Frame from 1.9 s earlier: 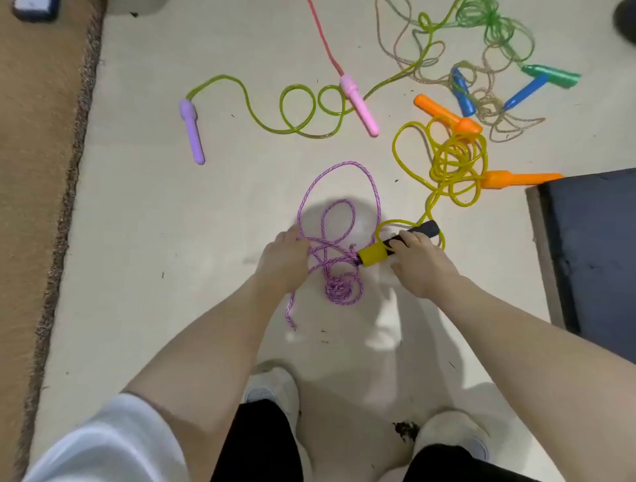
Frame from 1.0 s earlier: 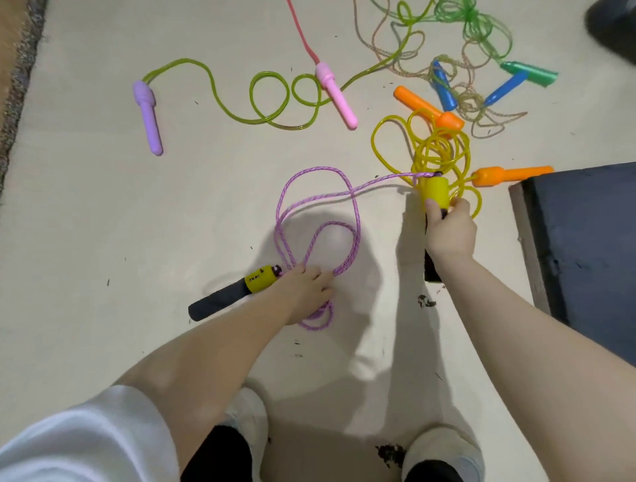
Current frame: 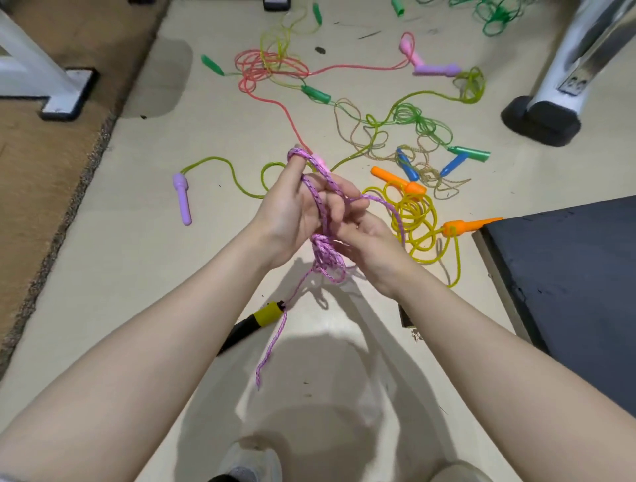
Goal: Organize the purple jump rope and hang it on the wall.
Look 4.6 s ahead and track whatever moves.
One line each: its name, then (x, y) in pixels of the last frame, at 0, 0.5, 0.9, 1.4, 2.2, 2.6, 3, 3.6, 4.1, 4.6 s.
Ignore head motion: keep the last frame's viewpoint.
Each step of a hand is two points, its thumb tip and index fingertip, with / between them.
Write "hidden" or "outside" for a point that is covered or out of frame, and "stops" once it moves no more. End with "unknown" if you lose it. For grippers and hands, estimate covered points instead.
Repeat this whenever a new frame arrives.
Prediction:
purple jump rope with yellow and black handles: (324, 248) (341, 279) (340, 263) (335, 270) (327, 275) (333, 270) (333, 276) (335, 260) (340, 258) (330, 238)
left hand: (301, 150)/(355, 195) (273, 260)/(262, 239) (335, 252)/(335, 246) (329, 242)/(330, 243) (298, 229)/(293, 244) (304, 216)/(302, 228) (318, 232)/(322, 229) (294, 202)/(304, 209) (327, 206)/(305, 207) (202, 144)/(221, 167)
right hand: (325, 226)/(323, 217) (356, 246)/(356, 253) (344, 229)/(333, 243) (359, 248)/(359, 243) (443, 217)/(421, 223) (364, 256)/(353, 233) (349, 248)/(364, 249) (416, 205)/(417, 195) (432, 197)/(429, 216) (491, 215)/(480, 228)

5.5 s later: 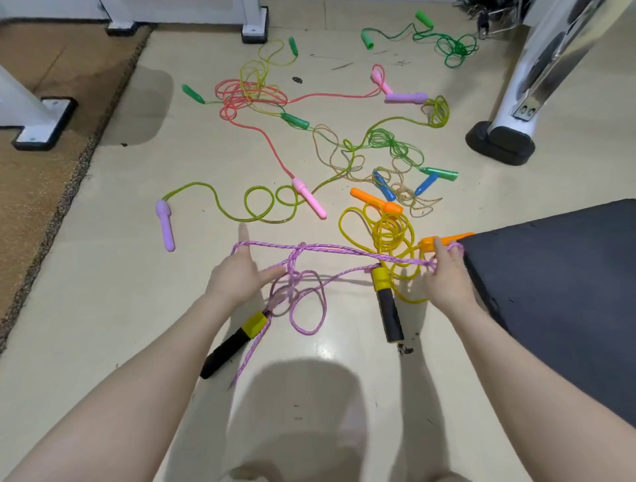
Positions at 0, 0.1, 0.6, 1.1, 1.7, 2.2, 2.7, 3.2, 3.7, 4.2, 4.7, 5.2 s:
purple jump rope with yellow and black handles: (306, 278) (307, 283) (306, 301) (346, 275) (342, 258) (342, 266) (365, 270) (378, 266) (339, 295) (352, 294) (337, 290) (333, 277)
left hand: (288, 264)/(237, 220) (304, 262)/(267, 208) (322, 258)/(348, 189) (288, 215)/(282, 232) (211, 237)/(203, 252) (203, 220)/(184, 231) (175, 294)/(175, 311) (381, 330)/(378, 308) (323, 282)/(341, 270) (304, 247)/(309, 237) (244, 286)/(231, 265) (323, 265)/(329, 274)
right hand: (426, 269)/(435, 238) (396, 290)/(419, 255) (314, 292)/(296, 280) (341, 249)/(344, 265) (453, 221)/(446, 223) (420, 261)/(423, 261) (445, 244)/(442, 249) (436, 212)/(388, 228) (358, 253)/(361, 235) (351, 263)/(341, 262) (374, 263)/(368, 264) (371, 278)/(371, 284)

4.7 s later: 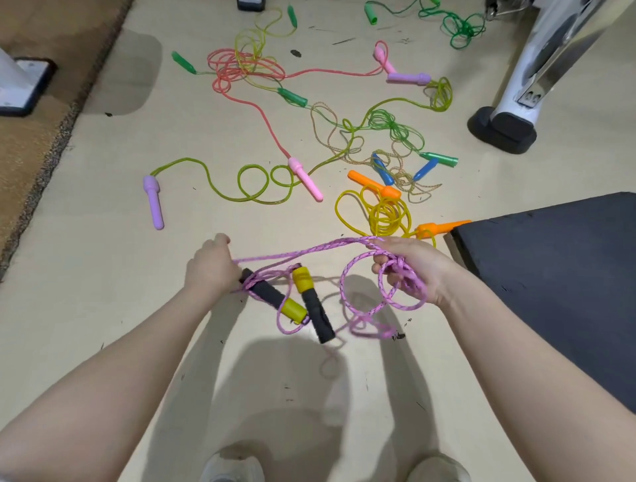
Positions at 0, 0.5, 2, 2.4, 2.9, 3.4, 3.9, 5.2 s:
purple jump rope with yellow and black handles: (333, 273) (330, 260) (316, 250) (314, 242) (302, 278) (294, 280) (287, 267) (344, 231)
left hand: (236, 267)/(223, 245) (320, 247)/(326, 256) (319, 218)/(323, 226) (291, 205)/(306, 207) (275, 230)/(270, 225) (196, 210)/(198, 211) (247, 186)/(253, 174) (174, 207)/(181, 186)
right hand: (372, 246)/(367, 247) (368, 262)/(368, 268) (345, 225)/(348, 232) (416, 203)/(414, 218) (466, 212)/(451, 248) (423, 294)/(439, 287) (304, 283)/(310, 297) (415, 213)/(410, 241)

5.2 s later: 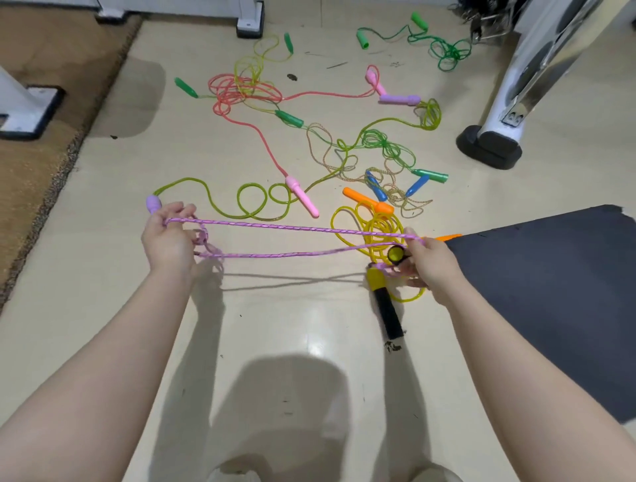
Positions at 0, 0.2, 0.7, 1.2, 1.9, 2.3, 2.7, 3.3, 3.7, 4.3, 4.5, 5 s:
purple jump rope with yellow and black handles: (338, 248) (349, 241) (341, 283) (350, 301) (297, 296) (283, 288) (281, 303) (287, 317) (291, 310) (285, 307) (299, 300) (295, 298)
left hand: (178, 228)/(185, 208) (172, 228)/(172, 209) (202, 284)/(149, 261) (367, 327)/(370, 292) (303, 229)/(315, 231) (265, 225)/(272, 215) (273, 242)/(290, 260) (326, 266)/(344, 272) (328, 271)/(295, 281) (295, 256)/(315, 264) (315, 237)/(342, 311) (311, 257)/(332, 284)
right hand: (405, 230)/(401, 256) (416, 211)/(375, 238) (429, 220)/(392, 266) (394, 218)/(386, 221) (318, 263)/(299, 276) (318, 278)/(330, 290) (312, 297)/(318, 306) (318, 275)/(315, 221) (347, 233)/(355, 248) (305, 264)/(312, 271) (318, 242)/(324, 250) (305, 258)/(313, 269)

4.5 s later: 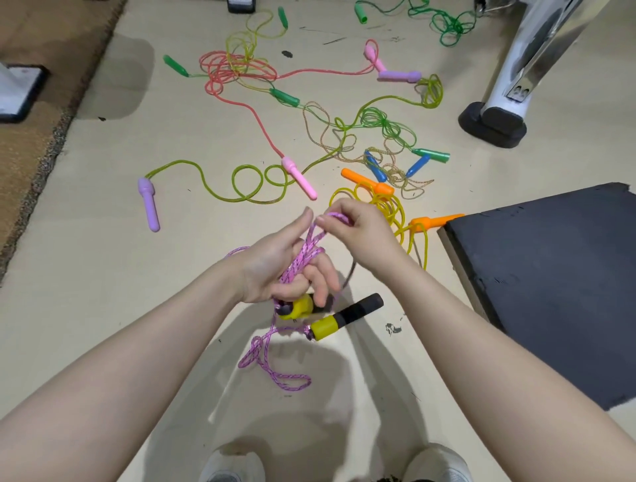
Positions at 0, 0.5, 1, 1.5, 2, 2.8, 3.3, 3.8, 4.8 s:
purple jump rope with yellow and black handles: (295, 278) (291, 277) (286, 273) (292, 260) (308, 248) (302, 248) (311, 255) (285, 248) (298, 256)
left hand: (311, 211)/(340, 288) (308, 235)/(330, 262) (278, 202)/(302, 223) (292, 193)/(311, 205) (326, 190)/(361, 257) (301, 171)/(350, 229) (312, 178)/(354, 281) (289, 192)/(316, 231) (297, 200)/(334, 255)
right hand: (314, 219)/(321, 227) (300, 235)/(310, 246) (307, 283)/(310, 293) (319, 269)/(314, 280) (342, 216)/(347, 237) (318, 255)/(321, 275) (336, 194)/(340, 207) (309, 264)/(307, 270) (334, 169)/(337, 185)

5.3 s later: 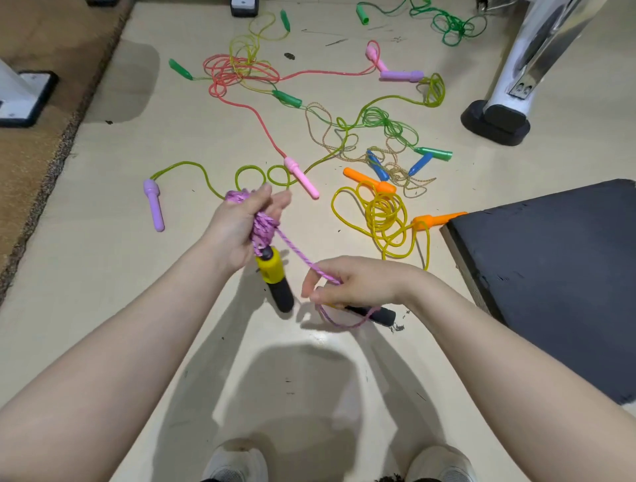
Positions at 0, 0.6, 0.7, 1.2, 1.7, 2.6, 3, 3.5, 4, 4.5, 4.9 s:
purple jump rope with yellow and black handles: (264, 236) (309, 242) (297, 233) (309, 243) (300, 226) hidden hidden hidden hidden hidden hidden
left hand: (272, 189)/(279, 195) (327, 181)/(359, 221) (315, 191)/(332, 199) (315, 177)/(351, 266) (325, 182)/(328, 207) unknown
right hand: (313, 295)/(309, 298) (335, 242)/(332, 258) (317, 265)/(321, 276) (331, 173)/(342, 185) (308, 251)/(312, 263) unknown

